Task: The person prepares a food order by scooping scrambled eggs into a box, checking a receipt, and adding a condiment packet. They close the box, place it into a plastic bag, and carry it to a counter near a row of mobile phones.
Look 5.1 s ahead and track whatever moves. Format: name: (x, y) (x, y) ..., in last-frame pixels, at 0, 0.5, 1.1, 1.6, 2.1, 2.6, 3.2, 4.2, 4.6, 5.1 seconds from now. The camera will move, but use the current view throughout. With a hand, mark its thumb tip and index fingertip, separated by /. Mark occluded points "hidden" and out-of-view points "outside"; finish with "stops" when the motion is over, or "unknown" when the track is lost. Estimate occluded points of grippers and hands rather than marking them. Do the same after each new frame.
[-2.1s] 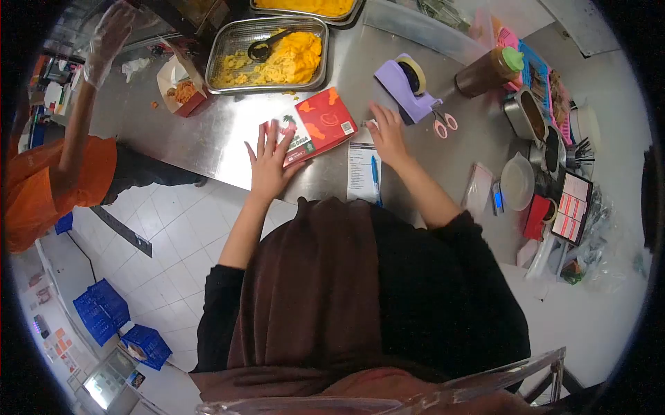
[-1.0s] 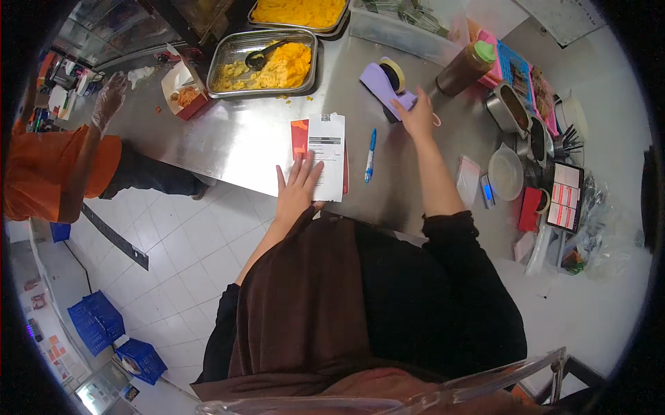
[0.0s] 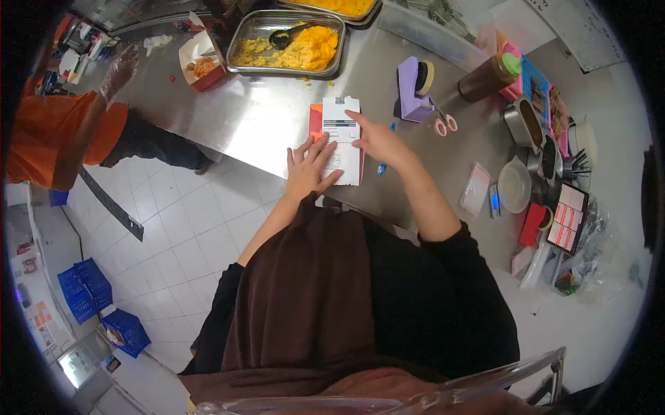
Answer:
white power cord with plug: hidden hidden hidden hidden hidden hidden hidden (609, 183) (603, 192) (590, 169)
left hand: (339, 172)/(333, 143) (340, 174)/(333, 144) (339, 173)/(328, 148) (339, 173)/(328, 148) (337, 172)/(332, 149) (461, 197)/(468, 186) (474, 190)/(473, 181) (467, 187)/(458, 178) (461, 190)/(457, 179) (469, 189)/(463, 179)
right hand: (354, 143)/(350, 113) (363, 152)/(367, 122) (424, 116)/(421, 114) (321, 129)/(327, 129) (418, 165)/(420, 168) (562, 236)/(566, 229) (603, 177)/(601, 178) (604, 194)/(604, 191) (618, 183)/(617, 187) (590, 179)/(589, 172)

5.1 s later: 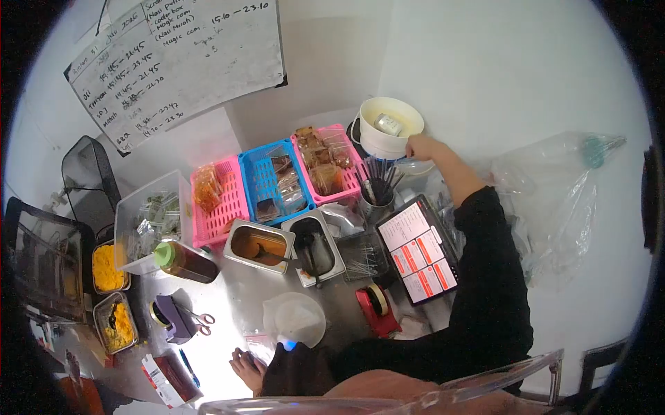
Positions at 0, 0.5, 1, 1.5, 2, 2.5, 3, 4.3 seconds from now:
white power cord with plug: (409, 149) (398, 162) (396, 158) (323, 92) (287, 85) (290, 78) (295, 76) hidden
left hand: (255, 359)/(246, 353) (256, 358)/(246, 353) (256, 360)/(246, 354) (255, 360)/(245, 354) (251, 354)/(244, 353) (263, 374)/(258, 373) (256, 362)/(248, 356) (275, 358)/(257, 348)
right hand: (420, 159)/(414, 152) (399, 178)/(398, 168) (403, 165)/(403, 161) (329, 95)/(326, 88) (290, 87)/(293, 80) (284, 82)/(295, 72) (287, 77)/(299, 68) (377, 340)/(359, 313)

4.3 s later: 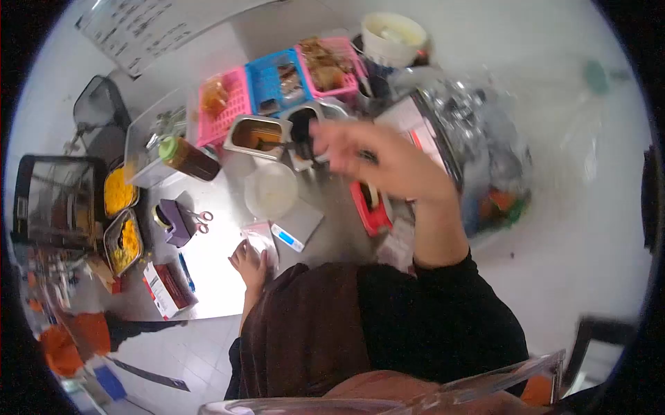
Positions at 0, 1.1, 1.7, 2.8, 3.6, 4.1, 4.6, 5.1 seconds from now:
clear plastic bag: hidden hidden hidden (181, 338) (177, 328) (207, 322) (193, 307) (224, 345)
left hand: (265, 252)/(249, 241) (270, 265)/(259, 259) (254, 280)/(246, 276) (155, 351)/(152, 346) (189, 345)/(184, 331) (155, 316)/(165, 322) (172, 325)/(169, 323) (190, 363)/(196, 357)
right hand: (334, 165)/(317, 137) (475, 223)/(487, 207) (497, 237)/(500, 230) (217, 317)/(218, 314) (188, 323)/(192, 321) (262, 302)/(259, 287) (245, 314)/(239, 300) (265, 308)/(262, 309)

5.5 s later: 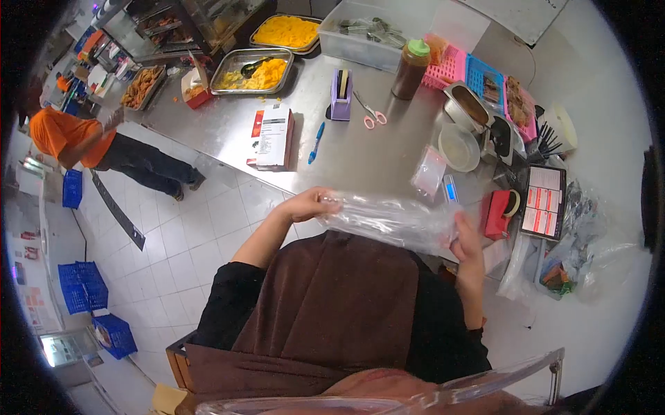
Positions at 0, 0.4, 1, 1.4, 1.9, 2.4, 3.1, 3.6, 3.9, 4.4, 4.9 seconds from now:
closed red food box: (270, 138) (272, 133) (401, 209) (397, 198) (394, 195) (394, 195) (394, 195) (394, 195) (394, 195) (394, 195) (395, 208)
white paper receipt: (273, 135) (274, 128) (398, 217) (398, 204) (394, 200) (394, 200) (394, 200) (394, 200) (394, 200) (394, 200) (396, 218)
clear plastic bag: (390, 221) (379, 215) (404, 220) (390, 217) (379, 209) (371, 207) (369, 206) (382, 195) (383, 202) (396, 211) (399, 188)
left hand: (340, 209)/(345, 200) (286, 153)/(255, 132) (359, 222)/(388, 197) (371, 220)/(397, 187) (348, 180)/(343, 181) (362, 165)/(363, 166) (342, 211)/(342, 217) (351, 214)/(357, 219) (347, 217)/(350, 223) (368, 189)/(366, 173) (353, 177)/(363, 107)
right hand: (458, 209)/(450, 206) (435, 213)/(429, 217) (433, 201)/(426, 202) (426, 237)/(428, 234) (455, 221)/(457, 210) (517, 184)/(516, 181) (521, 135)/(522, 137) (388, 210)/(381, 203) (376, 230)/(376, 228) (445, 235)/(451, 233) (494, 159)/(502, 136)

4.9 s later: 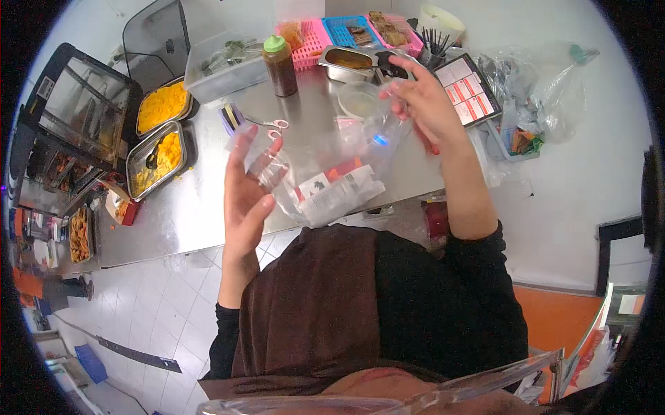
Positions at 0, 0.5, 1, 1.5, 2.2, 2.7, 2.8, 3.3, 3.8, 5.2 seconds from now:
closed red food box: (336, 190) (346, 180) (418, 151) (418, 146) stops
white paper receipt: (342, 197) (357, 184) (432, 151) (431, 139) (431, 139) (431, 139) (431, 139) (431, 139) (431, 139) hidden
clear plastic bag: (330, 171) (340, 161) (426, 140) stops
open box of chicken and rice: (122, 206) (122, 206) (122, 206) (122, 206) (122, 206) (153, 222) (167, 217) (202, 203) (219, 201) (219, 201)
white paper receipt: hidden hidden hidden hidden hidden (128, 216) (128, 216) (188, 182) (180, 188) (145, 187)
left hand: (272, 195)/(246, 132) (281, 182)/(273, 170) (327, 199)/(323, 190) (301, 230)/(292, 222) (205, 339)/(202, 337) (173, 319)/(170, 314) (165, 307)/(162, 301) (170, 236)/(157, 221) (160, 197)/(156, 195) (140, 201)/(126, 184)
right hand: (386, 91)/(381, 67) (370, 120)/(367, 92) (446, 84)/(437, 66) (464, 59)/(478, 41) (137, 239)/(125, 226) (156, 231)/(157, 228) (171, 228)/(172, 224) (191, 188)/(187, 182) (164, 173)/(153, 158) (229, 64)/(233, 59)

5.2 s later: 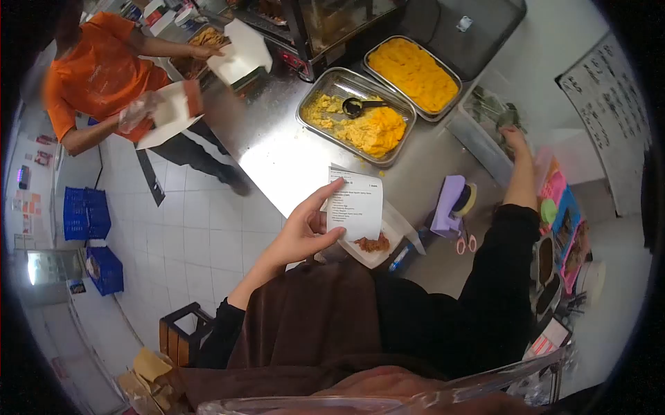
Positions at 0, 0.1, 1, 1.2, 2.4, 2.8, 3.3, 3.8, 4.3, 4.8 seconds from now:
white paper receipt: (355, 205) (361, 190) (325, 212) (286, 223) (260, 137) (272, 110) (271, 113) (262, 110) stops
small packet of green leaves: (507, 120) (507, 125) (464, 180) (350, 236) stops
black serving scoop: (353, 107) (353, 107) (353, 107) (353, 107) (367, 112) (363, 123) (336, 122) (316, 111) (322, 108) (311, 108)
left hand: (341, 230)/(341, 179) (348, 220)/(346, 171) (316, 230)/(303, 182) (282, 235)/(267, 195) (303, 171)/(292, 148) (319, 157)/(309, 134) (318, 158)/(311, 134) (317, 151)/(305, 129) (317, 150)/(303, 125) (322, 152)/(308, 129)
right hand: (499, 130)/(503, 127) (500, 134)/(508, 128) (450, 183)/(456, 174) (342, 236)/(353, 230) (368, 125)/(371, 126) (356, 143)/(360, 143) (338, 137)/(342, 136) (319, 125)/(323, 123) (329, 110)/(331, 112) (321, 116)/(324, 115)

